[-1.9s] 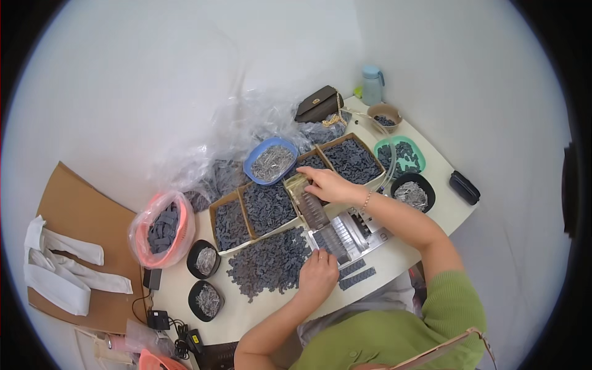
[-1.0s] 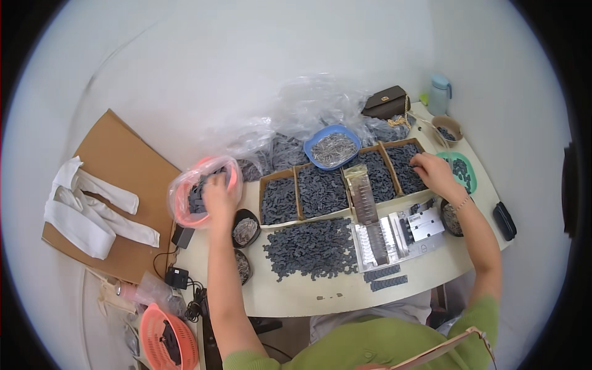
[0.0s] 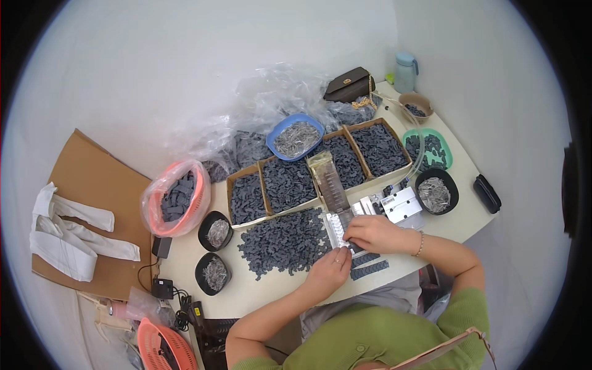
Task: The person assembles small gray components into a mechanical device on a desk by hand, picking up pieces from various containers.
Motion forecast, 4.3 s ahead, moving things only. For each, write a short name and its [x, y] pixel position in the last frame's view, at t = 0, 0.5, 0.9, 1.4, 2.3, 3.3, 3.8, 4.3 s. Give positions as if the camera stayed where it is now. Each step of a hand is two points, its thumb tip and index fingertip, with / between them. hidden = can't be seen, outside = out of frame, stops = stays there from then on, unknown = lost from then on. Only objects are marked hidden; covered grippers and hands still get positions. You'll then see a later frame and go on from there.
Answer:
left hand: [342, 266]/[348, 251] [318, 230]/[317, 224] [289, 184]/[289, 182] [283, 181]/[284, 178] [341, 247]/[342, 240] [304, 235]/[305, 229] [337, 247]/[342, 238] [327, 254]/[333, 244]
right hand: [354, 241]/[349, 238] [355, 259]/[347, 250] [356, 211]/[349, 209] [348, 167]/[344, 165] [353, 232]/[347, 229] [334, 228]/[331, 226] [357, 232]/[355, 227] [352, 242]/[347, 235]

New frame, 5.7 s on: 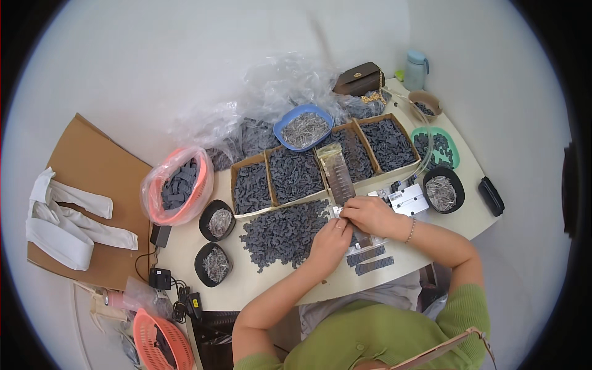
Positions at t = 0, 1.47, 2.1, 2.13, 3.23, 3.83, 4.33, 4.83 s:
left hand: [344, 238]/[348, 223] [339, 236]/[344, 219] [217, 258]/[213, 252] [216, 260]/[212, 255] [355, 245]/[358, 238] [235, 226]/[232, 220] [219, 224]/[217, 224] [220, 229]/[219, 227]
right hand: [351, 221]/[347, 217] [414, 153]/[411, 148] [353, 229]/[343, 219] [353, 229]/[343, 219] [421, 202]/[422, 196] [367, 231]/[359, 228] [321, 135]/[319, 132] [315, 133]/[315, 132]

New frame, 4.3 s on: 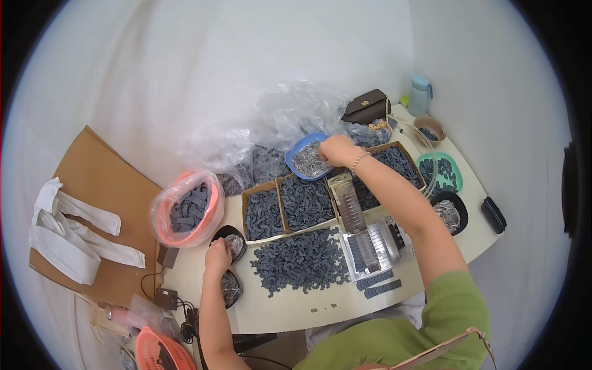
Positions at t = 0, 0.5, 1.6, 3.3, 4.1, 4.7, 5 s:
left hand: [228, 248]/[226, 248] [228, 253]/[228, 251] [361, 265]/[362, 256] [375, 273]/[357, 240] [375, 268]/[355, 238] [369, 280]/[359, 250] [374, 283]/[361, 252]
right hand: [330, 162]/[328, 159] [324, 160]/[324, 160] [362, 240]/[362, 235] [373, 249]/[365, 235] [373, 254]/[365, 232] [378, 259]/[368, 244] [379, 255]/[371, 244]

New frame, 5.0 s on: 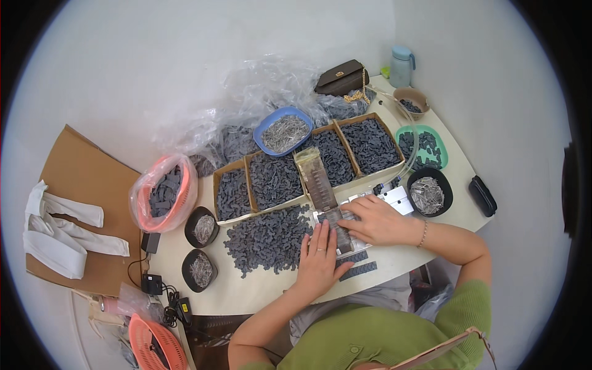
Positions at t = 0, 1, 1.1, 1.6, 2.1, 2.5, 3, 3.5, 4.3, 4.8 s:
hinged jig lid: [316, 179] [316, 179] [316, 179] [318, 189] [335, 229] [335, 229] [317, 178] stops
gray assembled link strip: [332, 224] hidden hidden hidden hidden hidden [327, 234] [325, 225] [186, 183] hidden
left hand: [350, 264]/[334, 231] [334, 234]/[335, 223] [334, 228]/[334, 223] [336, 225]/[334, 222] [290, 262]/[293, 254] [282, 252]/[284, 249] [321, 223]/[324, 217] [326, 245]/[331, 230] [174, 187]/[171, 185] [234, 196]/[234, 192]
right hand: [353, 235]/[344, 222] [297, 133]/[299, 127] [299, 135]/[299, 126] [308, 173]/[305, 157] [349, 267]/[343, 260] [349, 272]/[338, 264] [316, 162]/[313, 144] [376, 137]/[372, 134] [371, 159]/[365, 159] [356, 209]/[345, 207]

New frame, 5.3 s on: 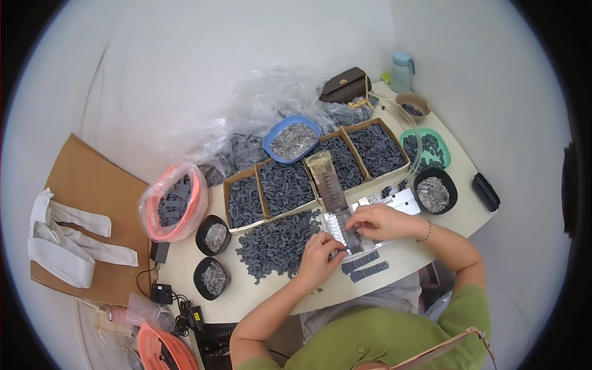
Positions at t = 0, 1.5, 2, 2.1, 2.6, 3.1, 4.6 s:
left hand: [343, 253]/[341, 248] [342, 245]/[339, 240] [319, 247]/[321, 237] [308, 234]/[309, 227] [318, 230]/[318, 226] [319, 236]/[319, 232] [297, 233]/[299, 229]
right hand: [362, 232]/[350, 228] [345, 178]/[344, 177] [348, 178]/[345, 175] [349, 175]/[343, 171] [352, 186]/[342, 182] [342, 236]/[340, 232] [340, 228]/[337, 226]

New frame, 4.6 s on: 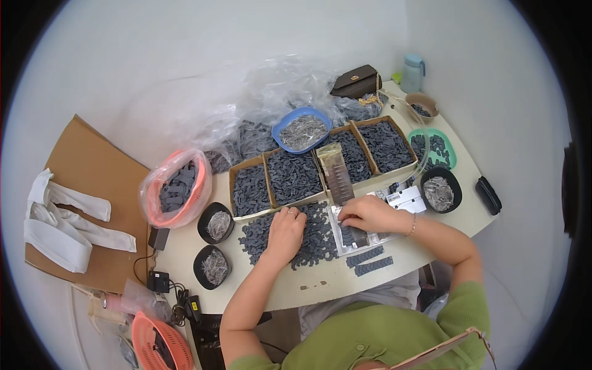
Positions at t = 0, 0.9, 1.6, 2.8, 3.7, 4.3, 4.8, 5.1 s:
left hand: [302, 225]/[304, 221] [309, 212]/[307, 210] [340, 240]/[347, 225] [334, 216]/[333, 213] [224, 247]/[221, 245] [209, 258]/[207, 258] [352, 243]/[352, 238] [351, 251]/[351, 237]
right hand: [346, 222]/[343, 219] [319, 251]/[317, 249] [359, 222]/[353, 216] [430, 156]/[430, 152] [358, 220]/[353, 213] [440, 198]/[439, 193] [433, 193]/[432, 191] [380, 228]/[375, 225]

